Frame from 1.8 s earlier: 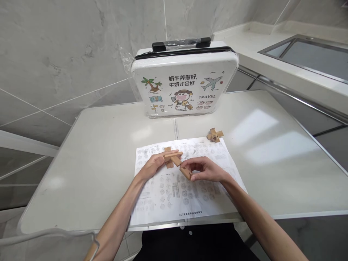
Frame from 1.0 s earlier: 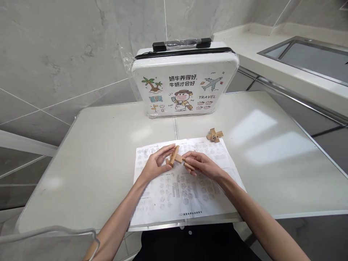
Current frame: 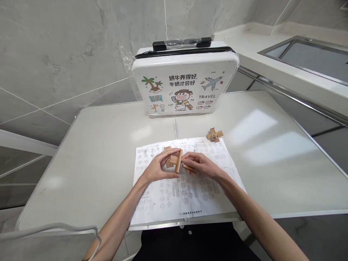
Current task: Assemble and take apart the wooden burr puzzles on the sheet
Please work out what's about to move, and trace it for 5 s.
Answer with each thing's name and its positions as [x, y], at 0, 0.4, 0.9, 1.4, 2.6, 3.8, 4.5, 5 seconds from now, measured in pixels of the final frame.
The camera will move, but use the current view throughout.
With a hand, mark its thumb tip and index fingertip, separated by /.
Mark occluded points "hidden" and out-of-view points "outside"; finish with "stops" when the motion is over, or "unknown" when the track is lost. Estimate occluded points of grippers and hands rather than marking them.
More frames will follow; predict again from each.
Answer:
slotted brown wooden slat: [179, 161] [179, 161] [179, 164] [162, 147] [160, 147] [167, 153] stops
notched brown wooden slat: [181, 162] [181, 162] [181, 163] [164, 150] [163, 149] [172, 151] stops
wide brown wooden slat with cutout: [169, 159] [169, 159] [169, 159] [169, 159] [180, 144] [171, 154] [171, 157] [173, 157]
left hand: [179, 179]/[181, 150] [179, 180]/[181, 150] [177, 171]/[182, 153] [155, 144]/[159, 146] [156, 142]/[160, 146] [180, 164]/[168, 141] [170, 157]/[168, 144] [180, 168]/[169, 144]
right hand: [184, 161]/[182, 166] [184, 161]/[181, 166] [184, 160]/[183, 167] [179, 163]/[177, 161] [177, 152]/[180, 137] [176, 148]/[171, 147] [177, 148]/[169, 150] [176, 150]/[168, 149]

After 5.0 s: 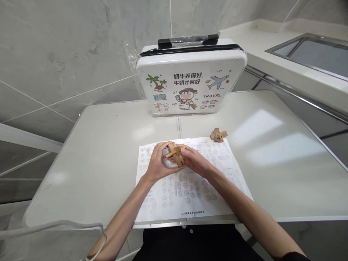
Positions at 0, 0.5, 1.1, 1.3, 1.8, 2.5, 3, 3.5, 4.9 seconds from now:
slotted brown wooden slat: [172, 153] [173, 153] [174, 153] [169, 151] [180, 139] [200, 132] stops
notched brown wooden slat: [176, 152] [178, 152] [177, 152] [173, 149] [181, 137] [200, 132] stops
wide brown wooden slat with cutout: [177, 156] [178, 156] [177, 153] [173, 151] [180, 139] [200, 132] stops
left hand: [183, 168]/[172, 143] [184, 167]/[175, 143] [181, 165]/[173, 140] [179, 162]/[168, 138] [178, 157]/[163, 134] [173, 150]/[168, 140] [172, 150]/[169, 141] [172, 151]/[170, 141] [169, 148]/[166, 156]
right hand: [180, 149]/[172, 148] [180, 152]/[175, 150] [181, 149]/[174, 152] [182, 147]/[172, 152] [183, 144]/[179, 152] [200, 134]/[196, 140] [201, 135]/[199, 140] [202, 132]/[200, 137] [193, 153]/[195, 159]

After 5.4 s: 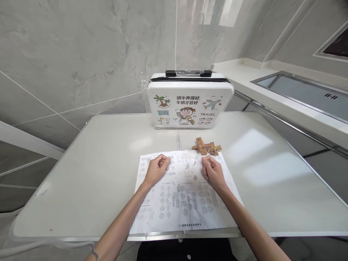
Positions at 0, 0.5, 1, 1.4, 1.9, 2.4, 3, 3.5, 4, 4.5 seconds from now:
light wooden burr puzzle: [214, 149] [214, 149] [213, 149] [219, 151] [193, 184] [187, 209] [185, 199] [177, 189] [163, 182] [169, 187]
left hand: [170, 158]/[167, 166] [170, 158]/[167, 167] [170, 158]/[167, 166] [169, 158]/[167, 166] [194, 196]/[196, 175] [193, 241]/[191, 200] [193, 217]/[184, 189] [185, 197]/[176, 180] [164, 183]/[162, 174] [170, 192]/[166, 178]
right hand: [202, 158]/[204, 167] [210, 153]/[214, 166] [212, 148]/[208, 159] [219, 152]/[213, 161] [194, 196]/[196, 207] [184, 216]/[187, 225] [186, 203]/[181, 194] [183, 195]/[180, 193] [182, 196]/[182, 194] [187, 194]/[185, 191]

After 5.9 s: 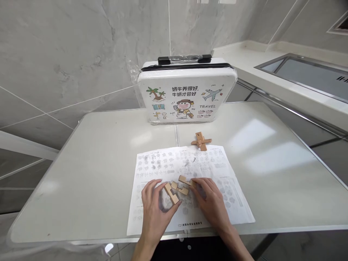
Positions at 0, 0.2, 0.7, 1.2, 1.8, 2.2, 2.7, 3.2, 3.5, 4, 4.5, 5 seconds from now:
light wooden burr puzzle: [177, 188] [178, 189] [178, 190] [179, 192] [141, 158] [140, 157] [142, 157] [142, 159] [140, 159] [137, 158] stops
left hand: [176, 198]/[167, 183] [176, 197]/[168, 183] [178, 201]/[168, 180] [185, 197]/[181, 176] [150, 160]/[139, 148] [148, 158]/[139, 148] [150, 159]/[141, 148] [148, 159]/[145, 154] [147, 159]/[142, 152] [173, 162]/[175, 160] [173, 153]/[176, 159] [165, 148]/[170, 155]
right hand: [192, 186]/[191, 181] [190, 188]/[189, 183] [187, 193]/[187, 186] [191, 195]/[185, 189] [192, 195]/[187, 190] [192, 195]/[187, 191] [191, 195]/[187, 191] [192, 195]/[187, 191] [191, 196]/[187, 191] [203, 158]/[197, 163] [197, 141]/[193, 144] [197, 143]/[195, 144]

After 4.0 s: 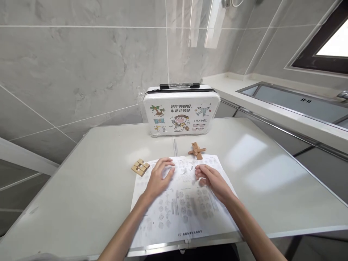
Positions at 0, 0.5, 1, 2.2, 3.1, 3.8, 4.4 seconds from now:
slotted brown wooden slat: [197, 151] [196, 150] [196, 151] [178, 168] [172, 160] [169, 165] [185, 153]
notched brown wooden slat: [197, 151] [196, 150] [196, 151] [179, 169] [175, 164] [174, 170] [186, 154]
wide brown wooden slat with cutout: [197, 151] [195, 150] [196, 150] [178, 166] [172, 163] stops
left hand: [173, 168]/[175, 167] [173, 160]/[176, 166] [166, 155]/[170, 162] [181, 177]/[180, 158] [175, 169]/[172, 154] [171, 171]/[170, 152] [177, 169]/[166, 152]
right hand: [200, 164]/[196, 170] [194, 151]/[191, 153] [195, 152]/[193, 153] [178, 175]/[180, 182] [182, 167]/[179, 172] [180, 171]/[176, 172] [194, 154]/[191, 161]

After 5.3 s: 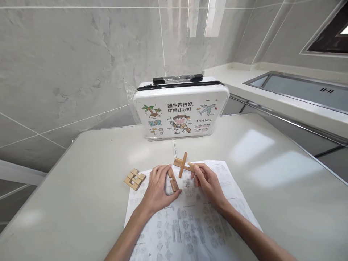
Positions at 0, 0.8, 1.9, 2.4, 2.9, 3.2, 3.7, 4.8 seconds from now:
slotted brown wooden slat: [183, 165] [175, 181] [164, 183] [162, 183] [166, 182] [161, 179] [163, 175] [165, 182]
notched brown wooden slat: [185, 166] [178, 179] [177, 181] [176, 182] [179, 179] [180, 177] [183, 170] [180, 177]
left hand: [181, 190]/[174, 166] [165, 173]/[176, 169] [164, 177]/[168, 168] [163, 176]/[168, 167] [166, 179]/[169, 166] [162, 176]/[166, 164] [163, 174]/[161, 163] [161, 176]/[163, 170]
right hand: [196, 167]/[191, 171] [189, 176]/[186, 185] [187, 178]/[186, 187] [186, 180]/[185, 188] [188, 177]/[187, 185] [190, 174]/[190, 182] [191, 171]/[191, 176] [184, 181]/[189, 188]

